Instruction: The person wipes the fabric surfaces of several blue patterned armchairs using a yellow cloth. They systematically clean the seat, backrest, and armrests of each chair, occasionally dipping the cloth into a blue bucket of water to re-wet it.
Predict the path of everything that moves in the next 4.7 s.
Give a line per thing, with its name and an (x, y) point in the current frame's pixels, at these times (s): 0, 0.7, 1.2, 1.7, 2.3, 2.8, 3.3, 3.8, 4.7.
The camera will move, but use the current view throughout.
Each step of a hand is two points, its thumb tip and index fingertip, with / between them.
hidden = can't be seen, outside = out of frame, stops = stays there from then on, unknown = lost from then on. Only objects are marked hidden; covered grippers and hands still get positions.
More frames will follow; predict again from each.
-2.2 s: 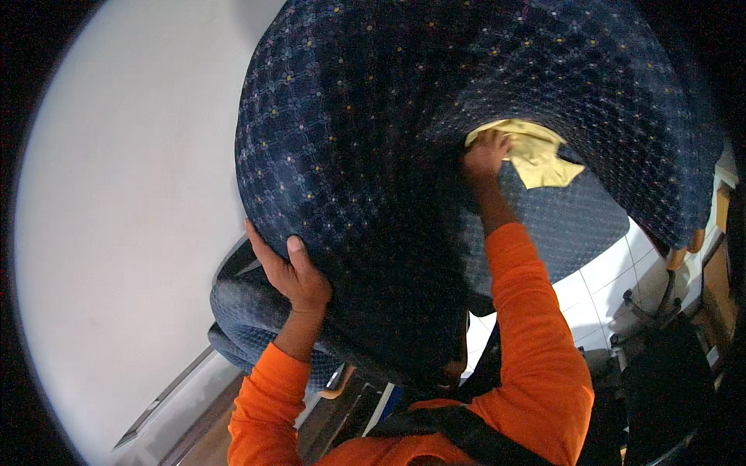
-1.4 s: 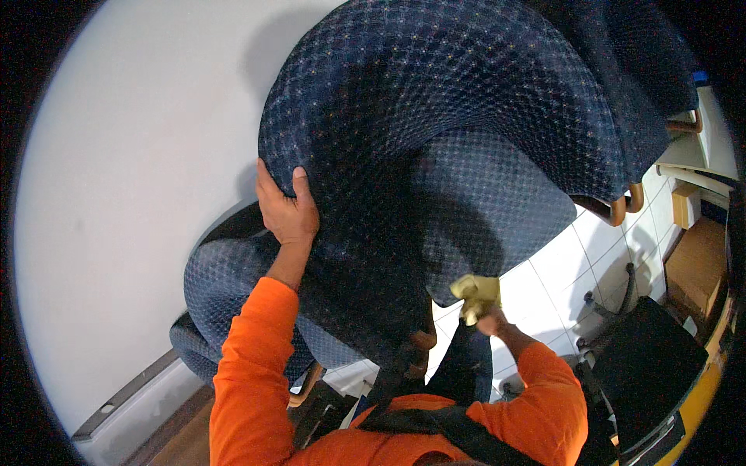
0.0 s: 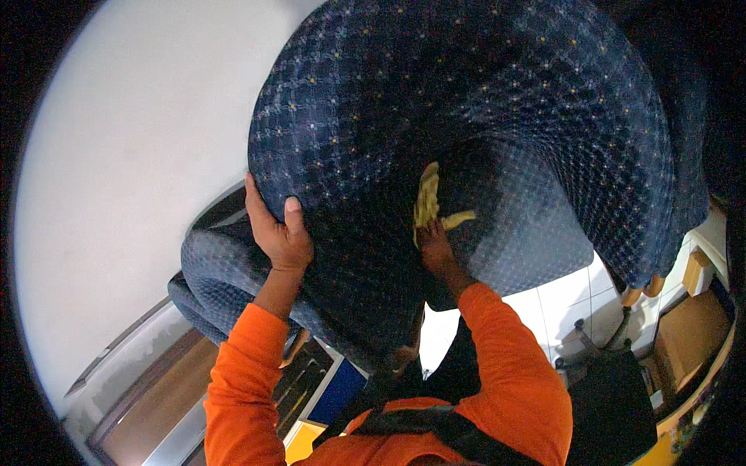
yellow cloth: (429, 204) (506, 149) (438, 220) (489, 256) (552, 200) (517, 162) (560, 225) (578, 242) (596, 254)
left hand: (290, 195)/(247, 175) (288, 193)/(247, 174) (285, 192)/(247, 171) (286, 197)/(249, 177) (268, 193)/(237, 170) (266, 192)/(236, 170) (263, 188)/(235, 165) (261, 183)/(233, 162) (246, 175)/(223, 153)
right hand: (422, 242)/(419, 229) (487, 162)/(510, 147) (425, 230)/(425, 209) (489, 278)/(490, 257) (551, 221)/(556, 205) (513, 189)/(519, 165) (555, 240)/(563, 232) (565, 242)/(580, 241) (598, 255)/(602, 246)

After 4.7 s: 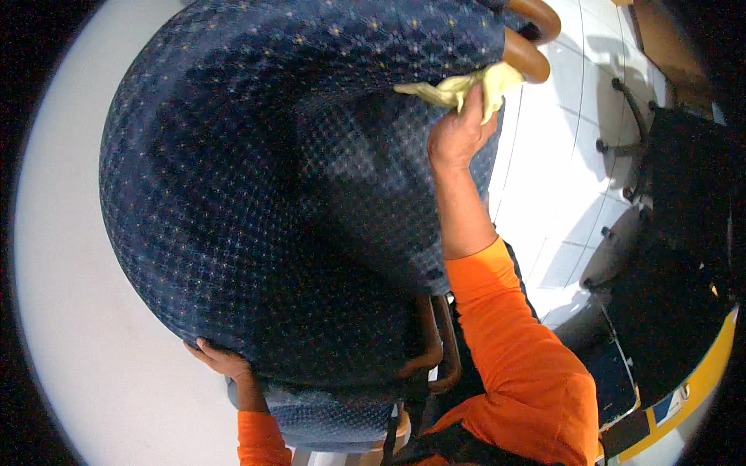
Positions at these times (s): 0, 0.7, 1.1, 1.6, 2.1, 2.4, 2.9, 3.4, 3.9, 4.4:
yellow cloth: (472, 89) (501, 104) (482, 179) (437, 110) (416, 275) (393, 218) (386, 229) (331, 144) (462, 139) (350, 178)
right hand: (471, 86)/(470, 75) (485, 118)/(503, 95) (476, 213)/(473, 182) (448, 142)/(418, 112) (420, 282)/(413, 270) (418, 213)/(392, 204) (412, 244)/(400, 228) (347, 159)/(326, 138) (476, 160)/(469, 145) (374, 193)/(356, 182)

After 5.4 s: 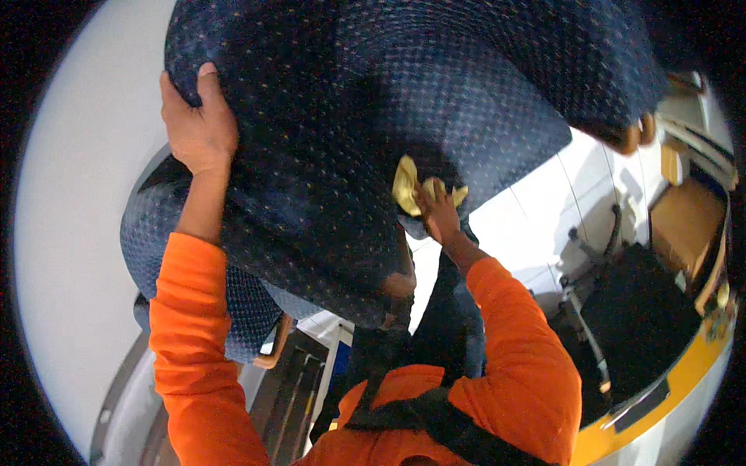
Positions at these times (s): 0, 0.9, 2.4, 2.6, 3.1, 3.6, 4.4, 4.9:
yellow cloth: (415, 189) (392, 215) (446, 211) (408, 224) (405, 239) (400, 215) (410, 231) (477, 183)
left hand: (212, 65)/(164, 76) (194, 67)/(155, 79) (209, 60)/(164, 72) (211, 61)/(165, 74) (212, 62)/(163, 74) (207, 59)/(161, 73) (185, 68)/(151, 76) (171, 90)/(142, 94)
right hand: (424, 211)/(415, 194) (393, 237)/(391, 227) (454, 214)/(442, 215) (398, 233)/(406, 226) (397, 263)/(397, 258) (388, 234)/(392, 220) (426, 206)/(419, 214) (559, 130)/(553, 133)

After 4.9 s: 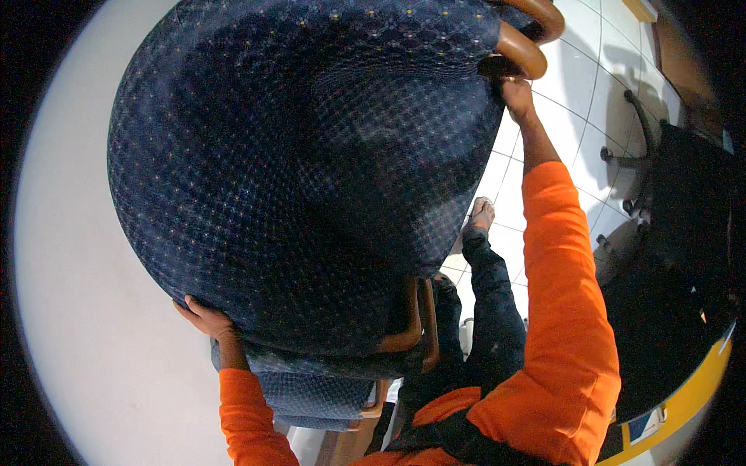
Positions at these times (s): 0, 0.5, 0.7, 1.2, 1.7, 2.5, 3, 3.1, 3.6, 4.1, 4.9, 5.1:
yellow cloth: (457, 192) (479, 92) (503, 96) (498, 148) (429, 280) (436, 229) (389, 139) (396, 176) (397, 127) (366, 94) (320, 169) (379, 231)
left hand: (186, 298)/(175, 300) (183, 300)/(174, 298) (183, 300)/(174, 301) (181, 297)/(172, 299) (184, 284)/(172, 290) (192, 285)/(179, 293) (195, 285)/(179, 296) stops
right hand: (498, 76)/(498, 83) (454, 105)/(453, 86) (505, 115)/(507, 96) (486, 153)/(483, 165) (428, 260)/(431, 267) (444, 238)/(438, 226) (389, 150)/(385, 139) (394, 182)/(387, 172) (397, 144)/(408, 125) (380, 102)/(382, 95) (328, 184)/(327, 177) (395, 240)/(387, 235)

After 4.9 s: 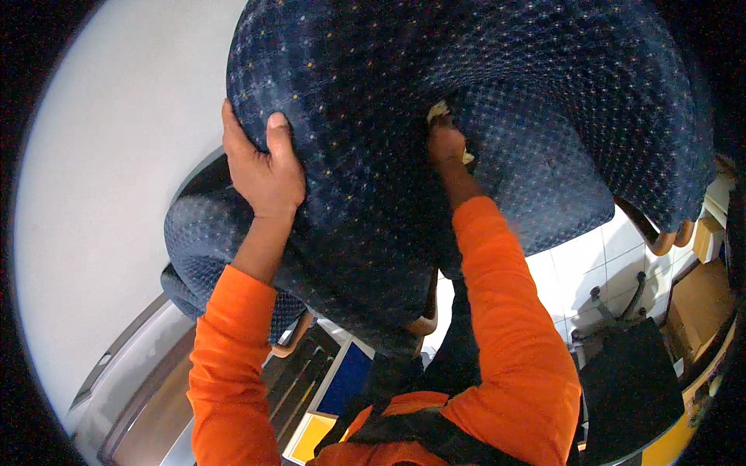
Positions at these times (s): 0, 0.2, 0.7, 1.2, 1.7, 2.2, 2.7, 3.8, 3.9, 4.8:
yellow cloth: (439, 114) (435, 205) (375, 71) (402, 236) (308, 182) (373, 225) (312, 196) (456, 257) (455, 257) (434, 252)
left hand: (277, 114)/(228, 104) (285, 109)/(232, 99) (274, 91)/(236, 78) (337, 346)/(314, 316) (418, 328)/(352, 291) (419, 309)/(354, 286) (412, 313)/(349, 294) (343, 355)/(332, 342) (340, 355)/(329, 343) (360, 280)/(318, 247)
right hand: (435, 132)/(437, 125) (442, 224)/(438, 213) (379, 86)/(389, 55) (414, 271)/(387, 254) (327, 193)/(297, 165) (399, 254)/(375, 229) (329, 210)/(304, 189) (456, 269)/(459, 250) (454, 270)/(460, 251) (448, 253)/(449, 250)

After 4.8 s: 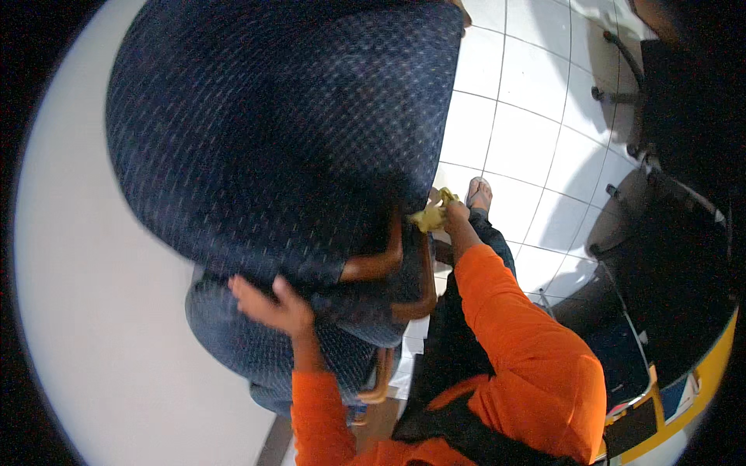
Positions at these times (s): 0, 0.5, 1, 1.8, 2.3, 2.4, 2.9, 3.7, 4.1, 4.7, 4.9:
yellow cloth: (432, 213) hidden hidden (419, 200) (441, 257) (428, 260) (440, 199) hidden hidden (409, 253) (410, 260)
left hand: (279, 275)/(236, 274) (260, 298)/(226, 284) (275, 287)/(242, 276) (282, 267)/(249, 260) (275, 271)/(243, 263) (273, 274)/(242, 265) (261, 296)/(226, 286) (289, 258)/(251, 253) (346, 347)/(326, 339) (438, 375)/(432, 370) (443, 376)/(439, 369)
right hand: (442, 202)/(444, 199) (415, 183)/(414, 179) (410, 214)/(406, 211) (414, 203)/(414, 194) (435, 261)/(430, 255) (426, 268)/(426, 256) (424, 198)/(433, 198) (432, 264)/(433, 262) (433, 232)/(431, 226) (418, 272)/(415, 257) (434, 276)/(414, 270)

